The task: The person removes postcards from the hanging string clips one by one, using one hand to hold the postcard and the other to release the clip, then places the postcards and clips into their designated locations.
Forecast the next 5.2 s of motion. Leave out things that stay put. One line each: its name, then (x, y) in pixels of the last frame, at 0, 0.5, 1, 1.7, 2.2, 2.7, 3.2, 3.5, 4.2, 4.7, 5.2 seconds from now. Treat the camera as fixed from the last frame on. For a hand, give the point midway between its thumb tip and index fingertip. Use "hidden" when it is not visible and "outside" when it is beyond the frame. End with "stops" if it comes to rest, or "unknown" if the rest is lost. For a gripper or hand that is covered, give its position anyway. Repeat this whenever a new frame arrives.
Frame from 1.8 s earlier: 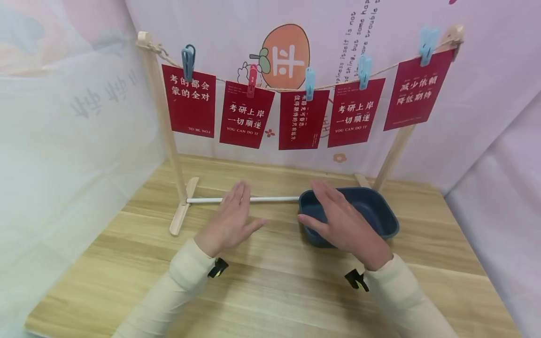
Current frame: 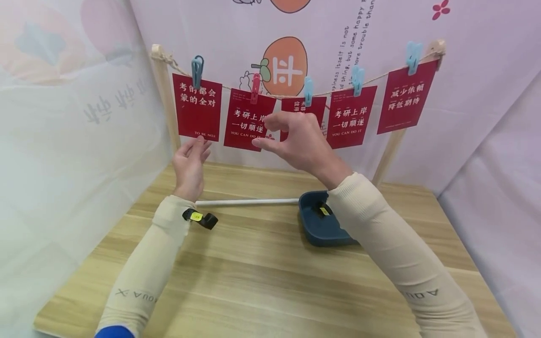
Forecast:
red postcard reading 考的都会 蒙的全对: (198, 108) (199, 108) (198, 111) (197, 113) (196, 114) (197, 115) (196, 116) (196, 115) (197, 112) (198, 118) (198, 125)
dark teal clothespin: (197, 72) (197, 72) (197, 72) (197, 72) (197, 72) (196, 75) (196, 77) (195, 77) (203, 66) (202, 68) (210, 81)
left hand: (206, 136) (200, 132) (199, 137) (198, 139) (197, 140) (197, 140) (196, 141) (196, 141) (198, 139) (198, 144) (198, 149)
right hand: (264, 133) (253, 123) (237, 113) (216, 92) (207, 80) (200, 71) (195, 71) (195, 71) (205, 54) (204, 60) (210, 75)

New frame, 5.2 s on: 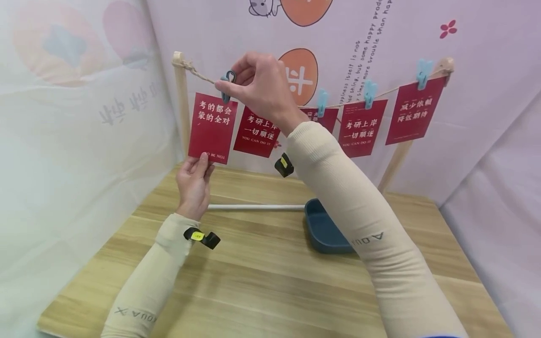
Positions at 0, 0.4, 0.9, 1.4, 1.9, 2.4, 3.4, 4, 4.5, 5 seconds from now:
red postcard reading 考的都会 蒙的全对: (212, 129) (212, 135) (212, 142) (215, 154) (222, 163) (225, 174) (231, 202) (231, 214) (231, 222) (232, 226)
dark teal clothespin: (228, 87) (238, 104) (250, 122) (260, 141) (272, 160) (288, 175) (311, 187) (319, 203) (317, 213) (314, 219)
left hand: (210, 152) (210, 158) (211, 164) (212, 174) (214, 179) (210, 182) (216, 206) (215, 214) (217, 221) (218, 228)
right hand: (230, 82) (241, 98) (253, 115) (263, 133) (274, 155) (289, 170) (312, 188) (321, 207) (322, 220) (321, 224)

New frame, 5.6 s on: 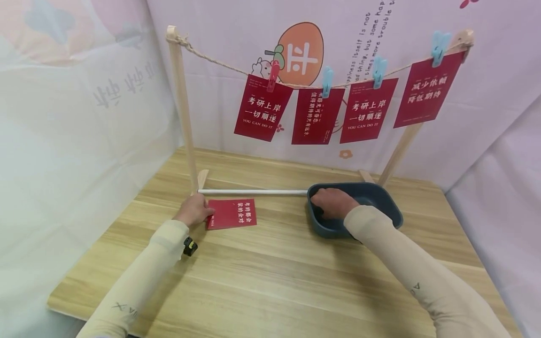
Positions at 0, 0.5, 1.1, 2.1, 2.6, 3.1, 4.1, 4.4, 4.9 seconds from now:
left hand: (215, 213) (213, 211) (218, 203) (227, 179) (232, 170) (234, 159) (239, 135) (241, 130) (244, 127)
right hand: (324, 214) (324, 215) (322, 203) (313, 188) (308, 177) (306, 160) (300, 138) (297, 133) (295, 125)

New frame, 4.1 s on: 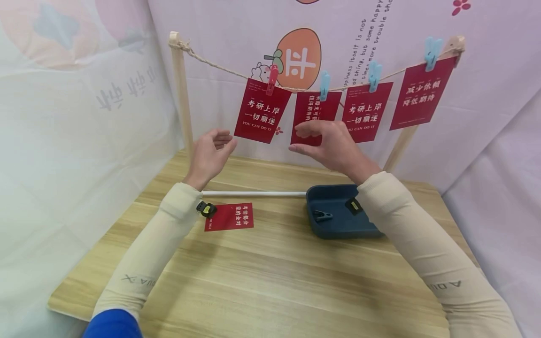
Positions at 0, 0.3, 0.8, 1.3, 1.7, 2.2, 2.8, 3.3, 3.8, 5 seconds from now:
red clothespin: (272, 81) (272, 81) (272, 81) (272, 81) (272, 81) (272, 81) (273, 77) (272, 77) (274, 79) (276, 68)
left hand: (238, 137) (240, 132) (244, 129) (244, 131) (244, 130) (244, 128) (244, 127) (244, 126) (243, 127) (239, 136)
right hand: (298, 140) (295, 135) (293, 127) (292, 117) (292, 101) (287, 82) (275, 70) (275, 67) (277, 68) (278, 61)

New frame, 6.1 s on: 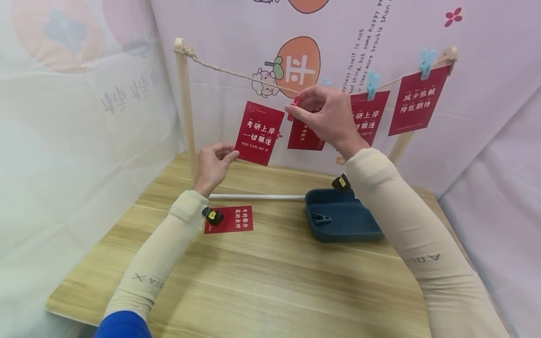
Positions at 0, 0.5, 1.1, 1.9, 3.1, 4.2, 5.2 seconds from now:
red postcard reading 考研上岸 一切顺遂: (259, 133) (260, 138) (261, 143) (263, 151) (266, 169) (270, 200) (276, 214)
red clothespin: (294, 107) (301, 122) (306, 134) (317, 149) (329, 177) (331, 194) (330, 210)
left hand: (243, 151) (245, 155) (246, 160) (248, 165) (250, 178) (252, 196) (262, 202)
right hand: (297, 102) (305, 116) (311, 129) (319, 148) (327, 181) (332, 203) (334, 217)

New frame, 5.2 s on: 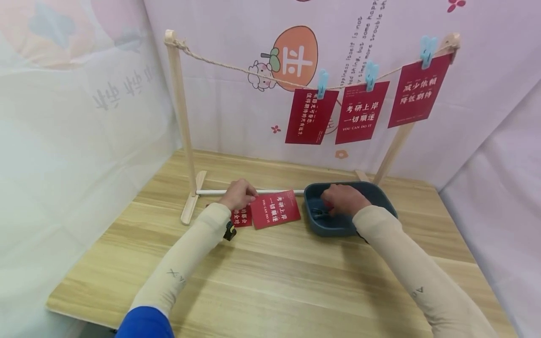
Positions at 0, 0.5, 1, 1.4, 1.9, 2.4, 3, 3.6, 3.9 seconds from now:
left hand: (261, 198) (266, 202) (268, 200) (267, 200) (267, 193) (269, 182) (270, 171) (277, 159) (283, 154)
right hand: (333, 212) (332, 213) (331, 214) (332, 212) (327, 201) (321, 194) (325, 177) (330, 155) (335, 143)

